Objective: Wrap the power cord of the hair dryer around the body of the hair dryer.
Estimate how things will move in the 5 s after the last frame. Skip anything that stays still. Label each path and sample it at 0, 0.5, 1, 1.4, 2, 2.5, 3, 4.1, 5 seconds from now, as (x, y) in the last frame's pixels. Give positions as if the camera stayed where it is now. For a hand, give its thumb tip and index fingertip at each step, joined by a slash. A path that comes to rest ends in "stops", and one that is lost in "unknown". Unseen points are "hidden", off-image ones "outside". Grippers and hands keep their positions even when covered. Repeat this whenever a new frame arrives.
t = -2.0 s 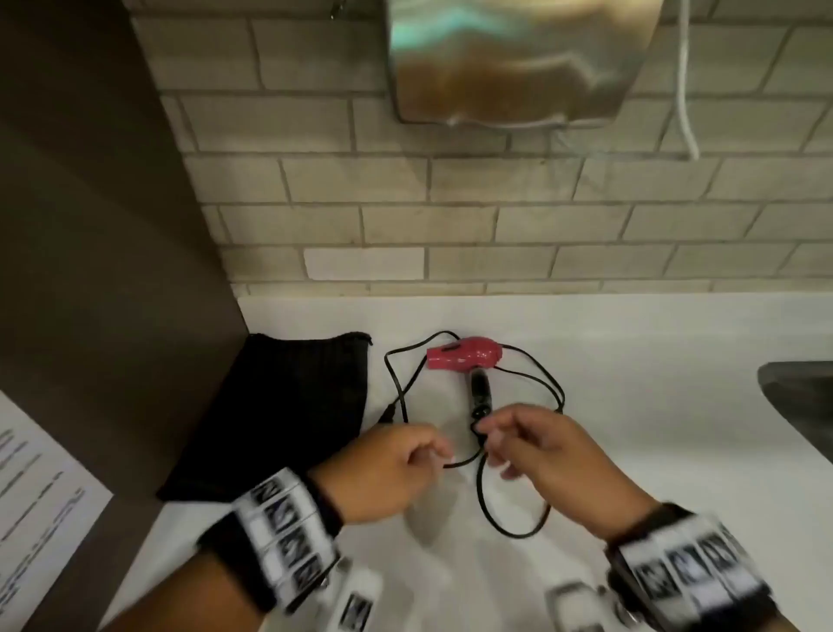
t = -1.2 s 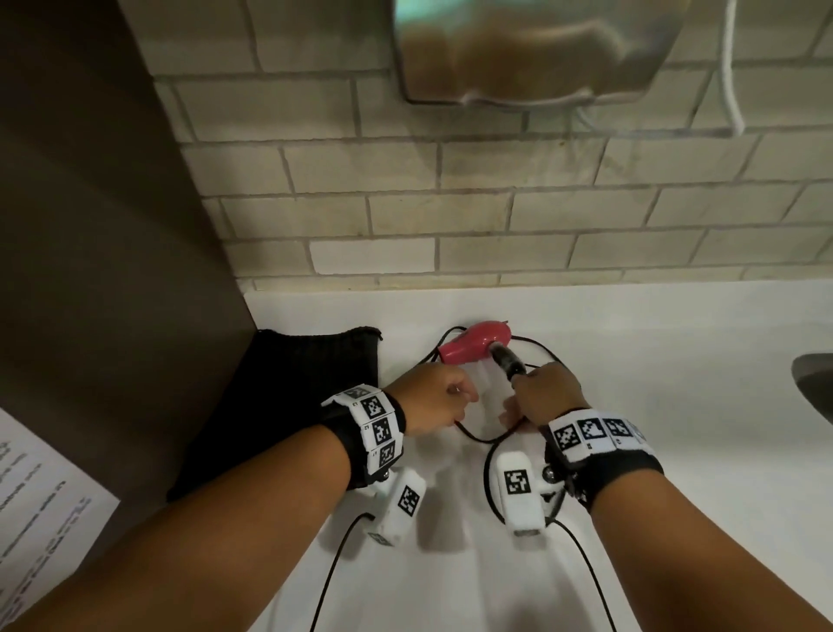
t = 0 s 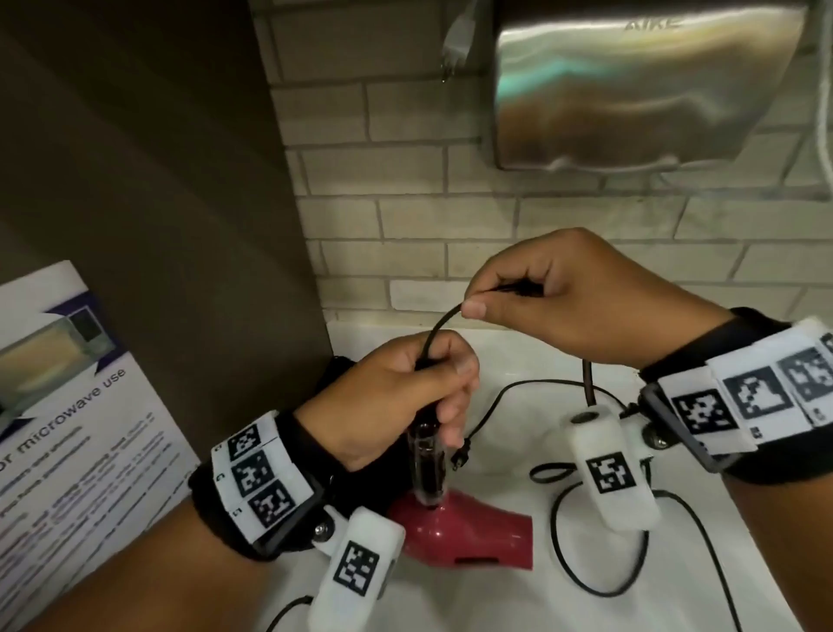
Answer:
pink hair dryer with black cord: (442, 526) (419, 537) (415, 506) (422, 546) (381, 451) (403, 552) (393, 477) (395, 524) (408, 533)
left hand: (472, 361)/(471, 386) (369, 272)/(424, 276) (429, 332)/(459, 289) (416, 296)/(427, 382) (420, 312)/(448, 364) (386, 296)/(383, 372) (368, 282)/(427, 315) (384, 303)/(414, 316) (496, 479)/(443, 475)
right hand: (465, 302)/(462, 314) (482, 351)/(469, 376) (427, 405)/(445, 413) (453, 306)/(474, 317) (430, 424)/(452, 432) (464, 330)/(468, 338) (446, 406)/(447, 410) (441, 402)/(421, 406) (502, 291)/(501, 317)

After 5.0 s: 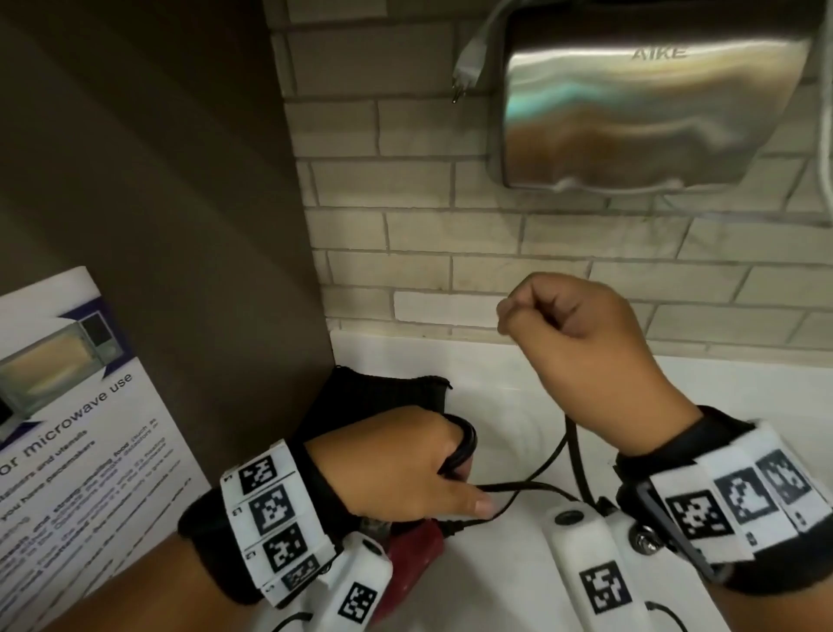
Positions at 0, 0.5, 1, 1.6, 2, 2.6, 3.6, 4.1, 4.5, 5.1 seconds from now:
pink hair dryer with black cord: (410, 550) (374, 567) (462, 589) (433, 501) (392, 495) (407, 505) (427, 506) (436, 529) (416, 565) (424, 569)
left hand: (498, 497)/(445, 490) (426, 398)/(394, 434) (450, 335)/(437, 390) (371, 267)/(406, 289) (456, 342)/(469, 430) (351, 272)/(408, 322) (339, 263)/(368, 331) (468, 333)/(501, 421) (455, 312)/(484, 469) (492, 412)/(485, 403)
right hand: (508, 309)/(507, 333) (551, 323)/(562, 330) (474, 338)/(474, 321) (468, 433)/(477, 448) (466, 353)/(474, 348) (459, 434)/(433, 422) (484, 416)/(487, 432) (483, 445)/(482, 442) (446, 436)/(449, 390) (472, 379)/(483, 348)

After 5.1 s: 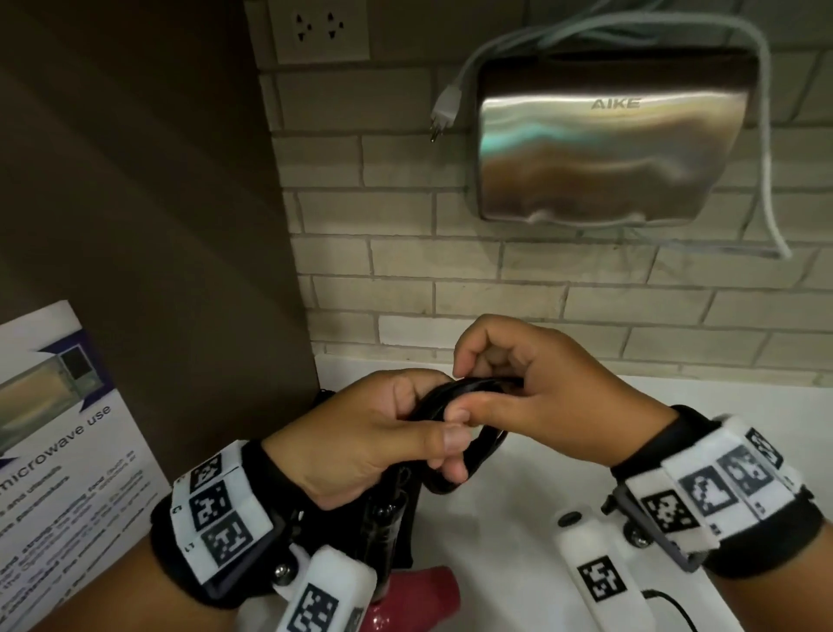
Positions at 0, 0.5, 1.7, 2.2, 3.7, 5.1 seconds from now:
pink hair dryer with black cord: (401, 601) (406, 531) (397, 559) (386, 531) (375, 563) (432, 589)
left hand: (468, 440)/(462, 431) (418, 360)/(425, 379) (455, 383)/(449, 404) (431, 381)/(419, 396) (406, 377)/(415, 386) (430, 388)/(456, 399)
right hand: (449, 407)/(460, 377) (486, 363)/(517, 357) (435, 384)/(426, 410) (475, 408)/(474, 376) (475, 403)/(463, 395) (447, 432)/(427, 400)

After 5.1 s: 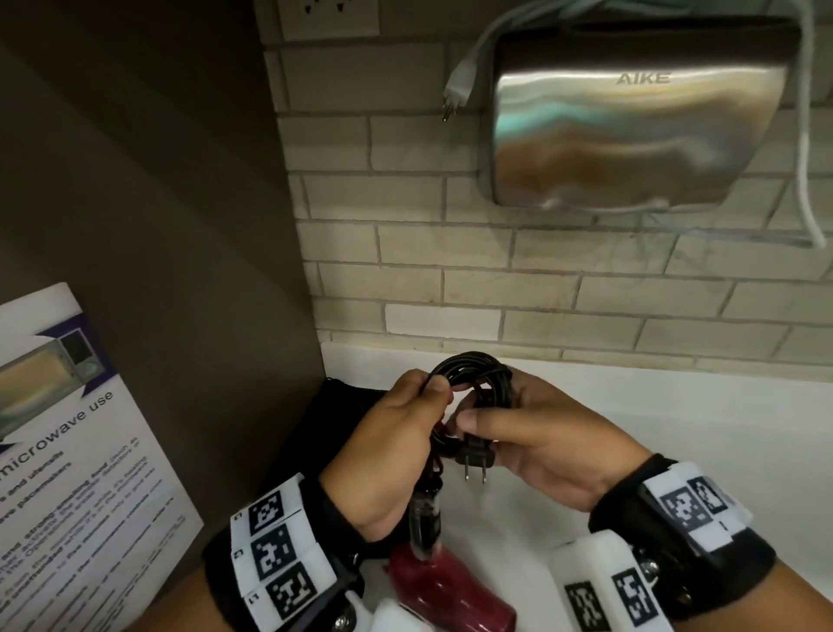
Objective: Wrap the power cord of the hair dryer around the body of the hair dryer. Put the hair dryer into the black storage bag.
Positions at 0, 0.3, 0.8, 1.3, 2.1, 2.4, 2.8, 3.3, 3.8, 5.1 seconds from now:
pink hair dryer with black cord: (439, 581) (459, 552) (484, 540) (479, 531) stops
black drawstring storage bag: (333, 426) (333, 426) (333, 426) (333, 426) (333, 426) (375, 471) (378, 464) (348, 438) (348, 451) (426, 434)
left hand: (439, 379)/(465, 390) (463, 364)/(472, 383) (484, 380)/(483, 393) (370, 490)/(380, 496) (373, 411)/(369, 423) (376, 399)/(375, 388) (375, 399)/(371, 400) (386, 411)/(373, 427) (319, 381)/(342, 376) (364, 468)/(390, 382)
right hand: (457, 424)/(436, 391) (483, 412)/(502, 315) (504, 440)/(504, 375) (552, 480)/(578, 463) (452, 445)/(449, 434) (409, 422)/(406, 407) (416, 413)/(410, 401) (403, 414)/(388, 421) (409, 396)/(381, 395) (526, 452)/(522, 430)

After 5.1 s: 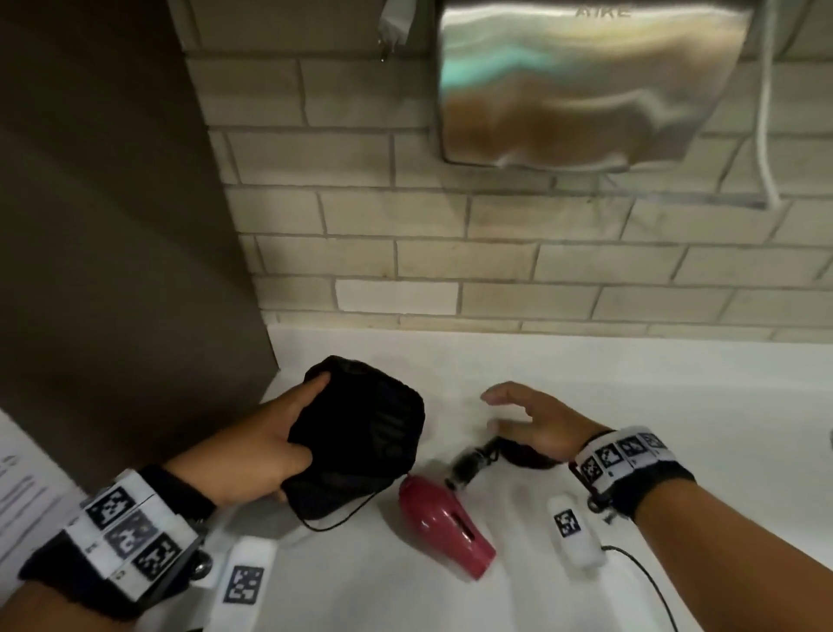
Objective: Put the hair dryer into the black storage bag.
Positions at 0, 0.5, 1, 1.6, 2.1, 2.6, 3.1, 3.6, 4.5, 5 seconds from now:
pink hair dryer with black cord: (440, 515) (407, 539) (431, 476) (426, 449) (377, 510) hidden hidden hidden hidden hidden
black drawstring storage bag: (358, 434) (343, 456) (325, 472) (277, 469) (297, 463) (342, 487) (407, 494) (399, 481) (232, 485) (301, 437)
left hand: (310, 462)/(337, 366) (305, 471)/(326, 381) (322, 479)/(346, 385) (380, 526)/(399, 431) (346, 529)/(391, 424) (442, 540)/(421, 408) (399, 443)/(415, 370) (417, 399)/(417, 397) (200, 334)/(206, 338) unknown
right hand: (485, 428)/(481, 406) (479, 496)/(473, 482) (531, 432)/(531, 443) (441, 442)/(459, 463) (455, 456)/(472, 471) (411, 436)/(411, 463) (402, 449)/(384, 467) (476, 315)/(452, 336) (381, 371)/(401, 381) unknown

